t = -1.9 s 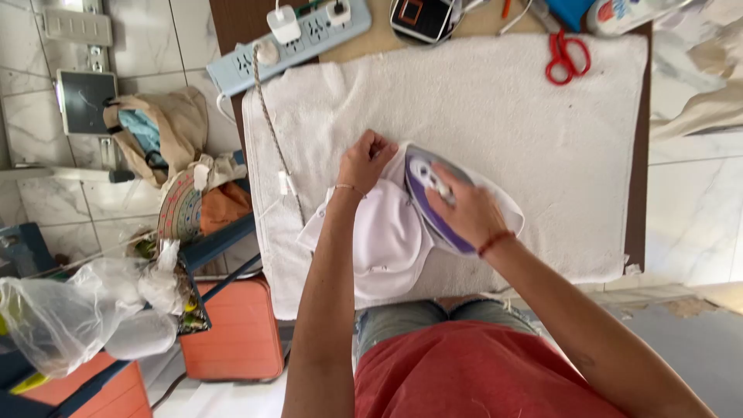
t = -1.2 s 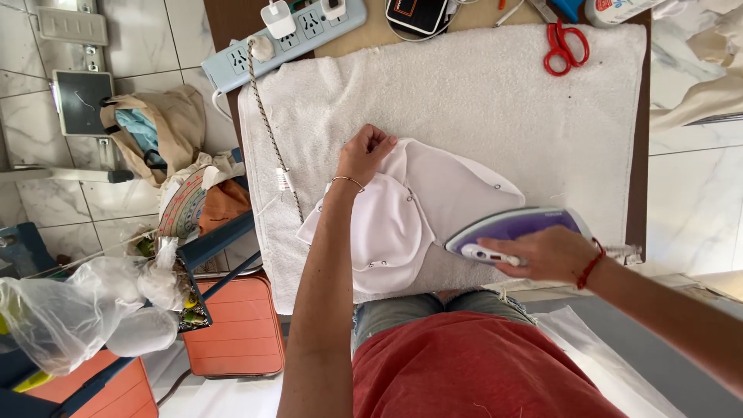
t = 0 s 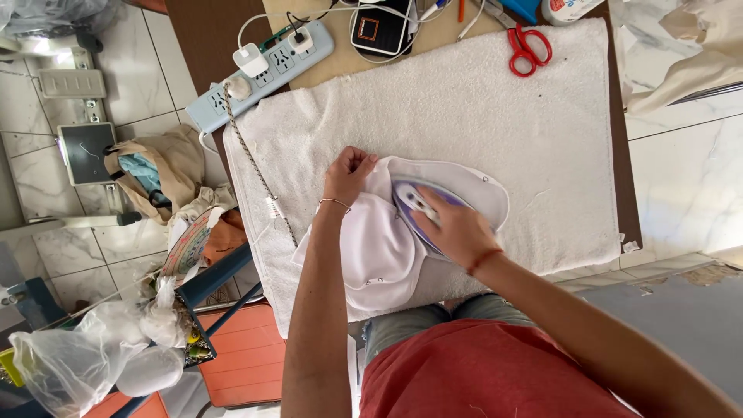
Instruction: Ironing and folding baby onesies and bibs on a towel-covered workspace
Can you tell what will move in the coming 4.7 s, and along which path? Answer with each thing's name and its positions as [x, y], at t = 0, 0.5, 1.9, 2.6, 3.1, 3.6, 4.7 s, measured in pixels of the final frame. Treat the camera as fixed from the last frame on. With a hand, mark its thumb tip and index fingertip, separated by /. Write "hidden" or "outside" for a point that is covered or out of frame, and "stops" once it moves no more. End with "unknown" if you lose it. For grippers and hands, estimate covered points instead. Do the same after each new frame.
purple and white steam iron: [432, 216] [517, 244] [589, 239] [589, 239] [589, 239] [571, 229] [458, 201]
white onesie with teddy bear print: [389, 232] [400, 228] [424, 248] [385, 352] [354, 246] [359, 254] [359, 254]
left hand: [375, 156]/[368, 164] [377, 156]/[370, 160] [426, 234]/[425, 232] outside [405, 201]/[407, 187] [494, 255]/[503, 253] [382, 204]/[378, 189]
right hand: [416, 218]/[418, 189] [504, 244]/[505, 215] [546, 195]/[503, 152] [515, 376]/[529, 351] [529, 212]/[526, 193] [566, 209]/[584, 194] [441, 195]/[448, 163]

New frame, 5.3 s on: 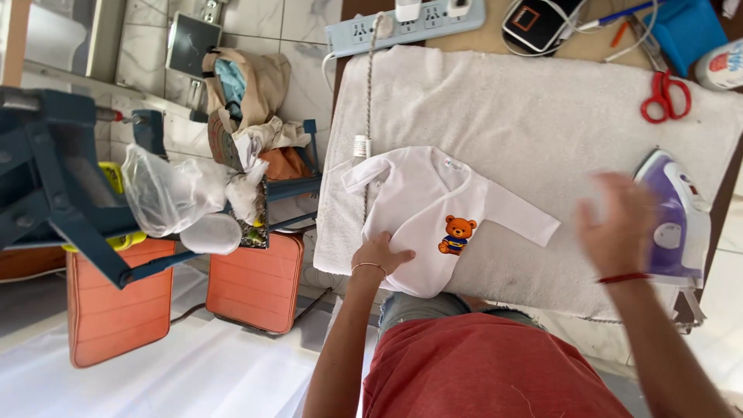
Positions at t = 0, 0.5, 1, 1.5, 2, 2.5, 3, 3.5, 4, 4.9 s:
purple and white steam iron: [671, 221] [671, 221] [671, 221] [671, 221] [671, 221] [671, 221] [671, 221] [671, 221] [671, 221] [491, 160]
white onesie with teddy bear print: [427, 218] [412, 217] [405, 217] [405, 217] [413, 220] [434, 217] [460, 279] [499, 249] stops
left hand: [414, 254]/[391, 246] [398, 234]/[386, 227] [386, 191]/[383, 188] [395, 201]/[392, 188] [405, 211]/[401, 198] [425, 205]/[424, 226] [435, 231]/[429, 233] [466, 157]/[455, 152] [461, 161]/[457, 120] [406, 199]/[397, 171]
right hand: [588, 200]/[594, 175] [404, 208]/[406, 205] [390, 199]/[389, 196] [394, 194]/[399, 190] [407, 204]/[412, 202] [416, 239]/[424, 231] [490, 330]/[492, 319] [522, 212]/[515, 200] [520, 218]/[504, 210] [477, 157]/[474, 125]

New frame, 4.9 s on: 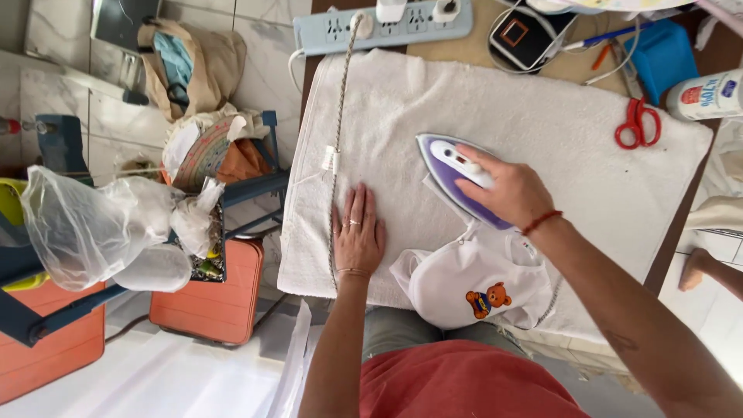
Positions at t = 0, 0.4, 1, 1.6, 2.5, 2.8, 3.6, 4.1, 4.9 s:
purple and white steam iron: [470, 180] [468, 184] [464, 183] [469, 193] [591, 230] [636, 250] [643, 255] stops
white onesie with teddy bear print: [478, 276] [478, 276] [478, 276] [478, 276] [478, 276] [479, 271] [476, 200] [471, 189] [473, 188]
left hand: [381, 220]/[372, 190] [377, 217]/[373, 187] [377, 216]/[373, 187] [375, 213]/[372, 183] [412, 203]/[406, 183] [451, 186]/[436, 175] [413, 231]/[415, 231] [415, 250]/[402, 246] [432, 252]/[425, 248]
right hand: [460, 184]/[458, 149] [454, 190]/[454, 154] [453, 183]/[457, 147] [457, 194]/[457, 160] [593, 222]/[605, 192] [647, 248]/[690, 221] [508, 237]/[509, 230] [423, 288]/[430, 260] [438, 261]/[441, 259]

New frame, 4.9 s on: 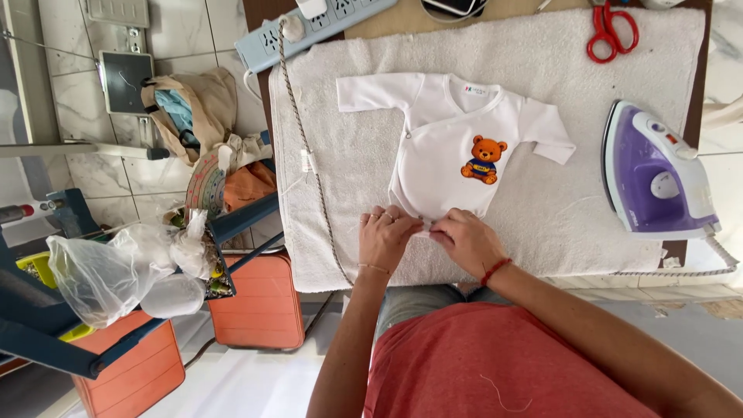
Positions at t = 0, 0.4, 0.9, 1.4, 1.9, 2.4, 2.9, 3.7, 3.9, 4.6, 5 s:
white onesie with teddy bear print: [453, 153] [449, 155] [454, 152] [455, 152] [455, 151] [459, 150] [457, 152] [457, 156] [459, 155] [492, 164] [463, 190]
left hand: [423, 227]/[416, 225] [421, 221]/[412, 218] [427, 227]/[418, 223] [422, 231]/[416, 223] [422, 217]/[416, 219] [422, 219]/[414, 218] [408, 206]/[412, 207] [411, 205]/[397, 195] [421, 192]/[412, 179] [301, 215]/[355, 197] [401, 260]/[426, 271]
right hand: [432, 235]/[436, 232] [433, 226]/[434, 222] [430, 229]/[435, 224] [431, 229]/[435, 224] [432, 230]/[437, 223] [433, 229]/[438, 221] [431, 226]/[438, 215] [515, 162]/[516, 159] [536, 131]/[552, 102] [695, 165]/[689, 152] [601, 214]/[586, 211]

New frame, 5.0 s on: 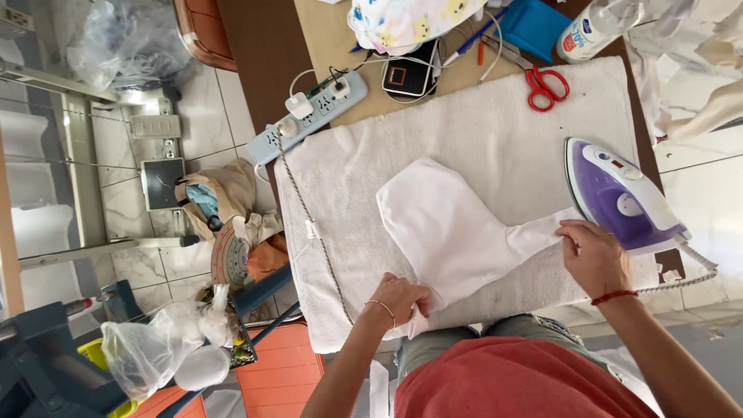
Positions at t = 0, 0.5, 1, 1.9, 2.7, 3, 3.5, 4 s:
white onesie with teddy bear print: [447, 232] [444, 221] [452, 218] [450, 223] [446, 228] [446, 228] [453, 242] [457, 245]
left hand: [399, 305]/[424, 312] [480, 279]/[474, 252] [483, 281]/[491, 262] [468, 278]/[450, 269] [391, 225]/[364, 220] [407, 217]/[390, 217] [405, 217]/[406, 221] [396, 241]/[401, 238]
right hand: [571, 236]/[558, 235] [477, 270]/[477, 260] [516, 255]/[521, 252] [509, 281]/[493, 271] [450, 194]/[453, 170] [444, 191]/[455, 182] [459, 200]/[457, 197] [477, 213]/[467, 213]

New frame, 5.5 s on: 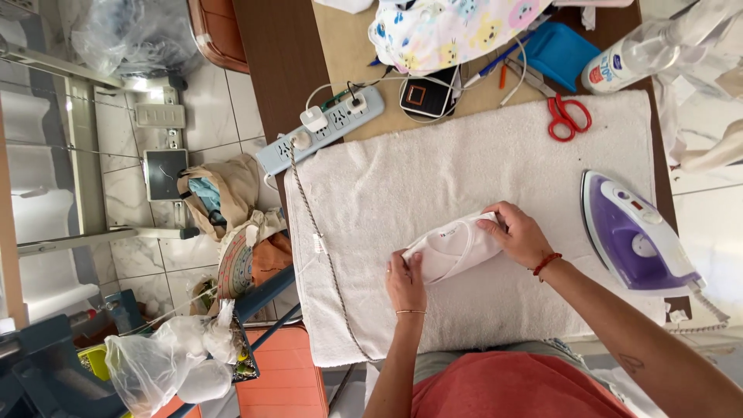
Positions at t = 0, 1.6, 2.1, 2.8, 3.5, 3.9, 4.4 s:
white onesie with teddy bear print: [455, 245] outside outside stops
white onesie with light blue patch: [344, 5] [344, 5] [344, 5] outside outside [411, 252] outside
right hand: [481, 224]/[485, 215] outside [493, 135]/[500, 105] [469, 143]/[470, 116] [471, 148]/[471, 130] [451, 264]/[453, 236] outside

